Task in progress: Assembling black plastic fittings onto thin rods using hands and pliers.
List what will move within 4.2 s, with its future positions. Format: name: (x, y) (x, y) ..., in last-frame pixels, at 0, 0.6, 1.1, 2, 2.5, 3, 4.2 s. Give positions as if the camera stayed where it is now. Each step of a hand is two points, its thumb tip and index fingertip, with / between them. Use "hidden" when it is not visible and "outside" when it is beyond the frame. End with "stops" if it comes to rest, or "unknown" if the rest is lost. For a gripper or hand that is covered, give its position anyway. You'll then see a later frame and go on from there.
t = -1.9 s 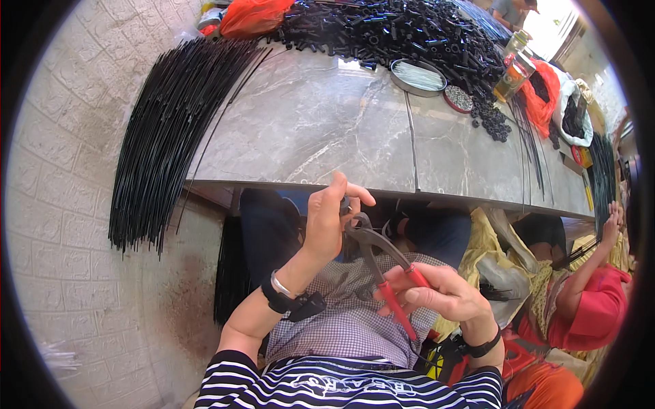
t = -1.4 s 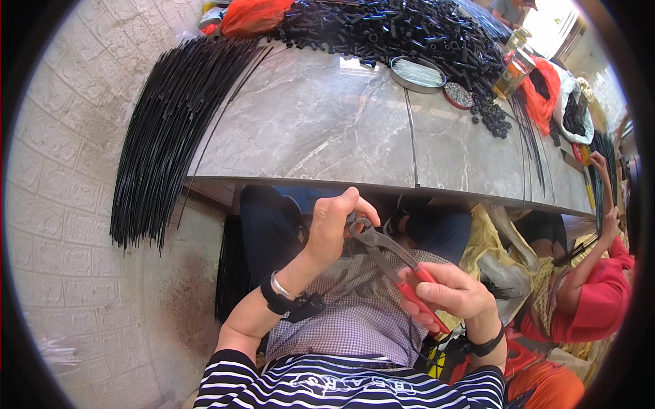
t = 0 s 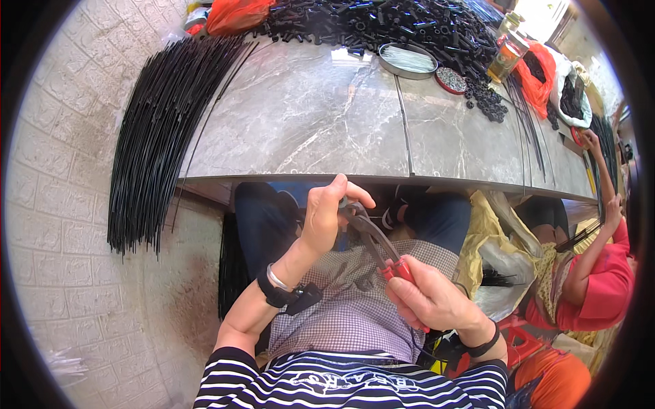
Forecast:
red-handled pliers: (388, 264) (435, 148) stops
black rod bundle with end fitting: (348, 210) (384, 211) (386, 250) (244, 276) (259, 282) hidden hidden
left hand: (337, 174)/(369, 201) (368, 189)/(386, 197) (382, 265)/(372, 213) (247, 292)/(240, 290) (262, 293)/(255, 291) (262, 298)/(249, 296) (237, 272)/(232, 267)
right hand: (394, 282)/(398, 288) (439, 169)/(445, 135) (484, 281)/(479, 266) (373, 275)/(358, 260) (368, 276)/(358, 261) (373, 273)/(363, 260) (374, 282)/(368, 270)

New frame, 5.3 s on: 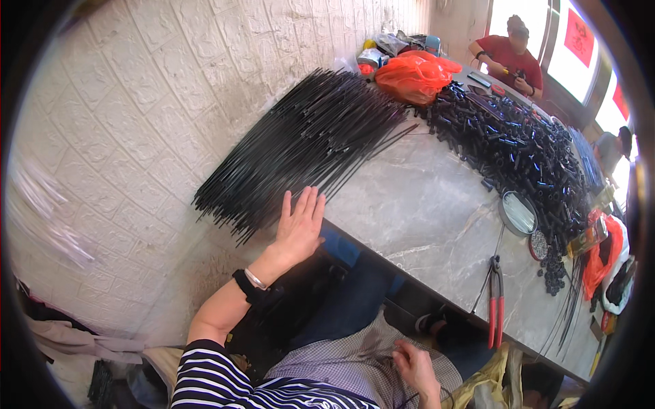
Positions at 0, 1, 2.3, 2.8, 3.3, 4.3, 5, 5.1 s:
bunch of thin black hinged rods: hidden (361, 201) (376, 208) (381, 209) (404, 221) (502, 171) (475, 203) (472, 207)
left hand: (323, 240)/(322, 197) (334, 242)/(336, 239) (348, 251)/(347, 255) (370, 258)/(367, 268) (375, 248)/(366, 248) (447, 215)/(450, 209) (452, 247)/(469, 232) (445, 247)/(459, 235)
right hand: (397, 355)/(399, 343) (338, 250)/(337, 253) (362, 267)/(360, 270) (358, 283)/(360, 286) (404, 210)/(395, 209) (482, 199)/(472, 198) (458, 286)/(438, 282) (455, 289)/(434, 284)

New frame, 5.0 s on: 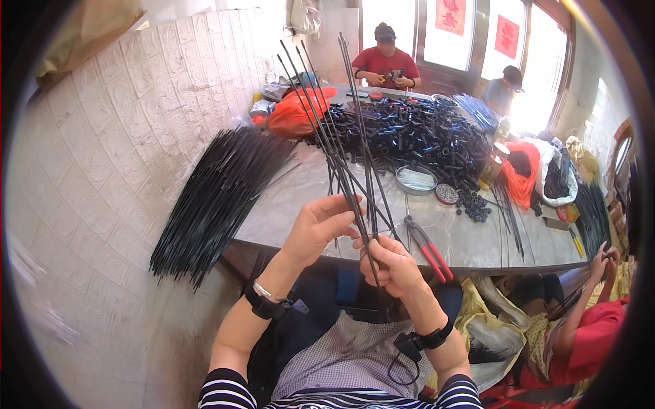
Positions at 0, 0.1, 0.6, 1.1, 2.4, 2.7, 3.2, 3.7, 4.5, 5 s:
bunch of thin black hinged rods: (353, 179) (351, 182) (352, 199) (364, 205) (395, 216) (394, 216) (418, 218) (375, 240) (370, 260) (372, 260)
left hand: (350, 215)/(359, 201) (344, 217)/(352, 206) (352, 219)/(356, 217) (333, 198)/(338, 203) (370, 221)/(361, 194) (405, 214)/(407, 194) (415, 252)/(419, 250) (374, 254)/(394, 232) (379, 286)/(394, 282) (381, 284)/(398, 278)
right hand: (374, 242)/(356, 247) (371, 244)/(353, 248) (374, 250)/(358, 254) (396, 231)/(385, 233) (410, 254)/(398, 258) (409, 289)/(396, 287) (436, 280)/(419, 277) (378, 288)/(371, 291) (367, 289)/(362, 282) (433, 256)/(441, 249)

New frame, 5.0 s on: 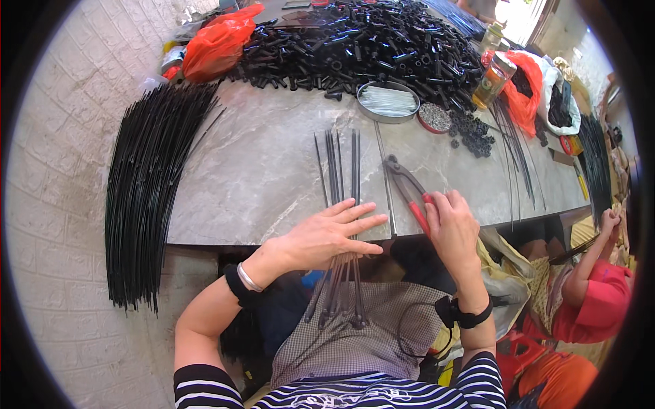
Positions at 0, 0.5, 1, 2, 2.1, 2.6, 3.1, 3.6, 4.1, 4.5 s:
red-handled pliers: (416, 199) (428, 187) (433, 162) stops
bunch of thin black hinged rods: (342, 230) (349, 232) (346, 231) (339, 225) (339, 225) (341, 231) (333, 234) (325, 236) stops
right hand: (425, 209)/(434, 198) (428, 202)/(439, 187) (328, 189)/(350, 172) (390, 109)/(390, 108) (391, 107)/(391, 107) (366, 131)/(359, 132) (358, 137)/(353, 137) (356, 135)/(353, 137) (350, 138)/(347, 138) (347, 136)/(343, 137)

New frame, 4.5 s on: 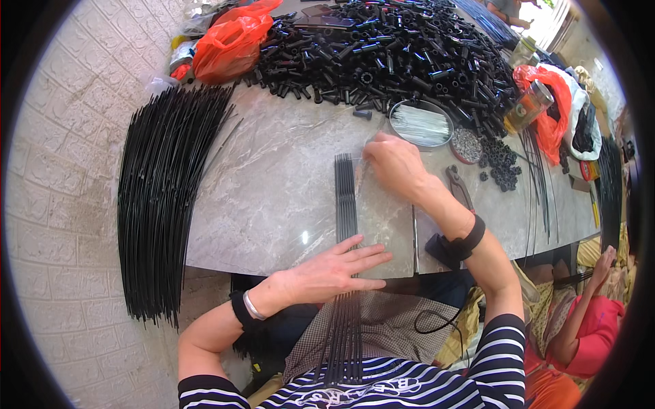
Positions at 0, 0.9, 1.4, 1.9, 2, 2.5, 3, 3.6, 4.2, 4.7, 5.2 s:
thin silver wire: (362, 157) (354, 158) (364, 158) (355, 159) (354, 160) (354, 160) (352, 159) (348, 159) stops
left hand: (347, 283)/(382, 282) (345, 280)/(381, 284) (347, 282)/(377, 285) (349, 283)/(374, 287) stops
right hand: (375, 157)/(370, 157) (367, 155)/(364, 156) (381, 158)/(380, 156) (376, 159)/(375, 157) (376, 160)/(373, 158) (376, 161)/(372, 160) (370, 160)/(362, 156) (370, 152)/(363, 147) (427, 128)/(425, 128) (384, 154)/(377, 153) (385, 154)/(378, 153)

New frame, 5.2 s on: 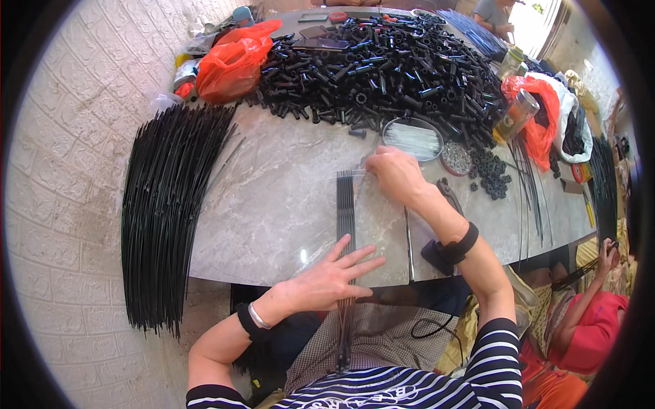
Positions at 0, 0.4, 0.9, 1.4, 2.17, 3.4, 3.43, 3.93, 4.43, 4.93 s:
bunch of thin black hinged rods: (346, 269) (346, 270) (346, 270) (346, 271) hidden (348, 270) (349, 270) (350, 267) (346, 255) (348, 257)
thin silver wire: (362, 170) (358, 172) (352, 172) (350, 171) (348, 172) (347, 171) (347, 171) (344, 171) (343, 196) (343, 196)
right hand: (380, 171)/(373, 170) (373, 170)/(368, 170) (371, 171)/(366, 170) (364, 170)/(359, 169) (380, 190)/(363, 160) (368, 167)/(369, 167) (368, 168)/(368, 166) (360, 167)/(359, 164) (347, 337)/(329, 297) (345, 316)/(337, 298)

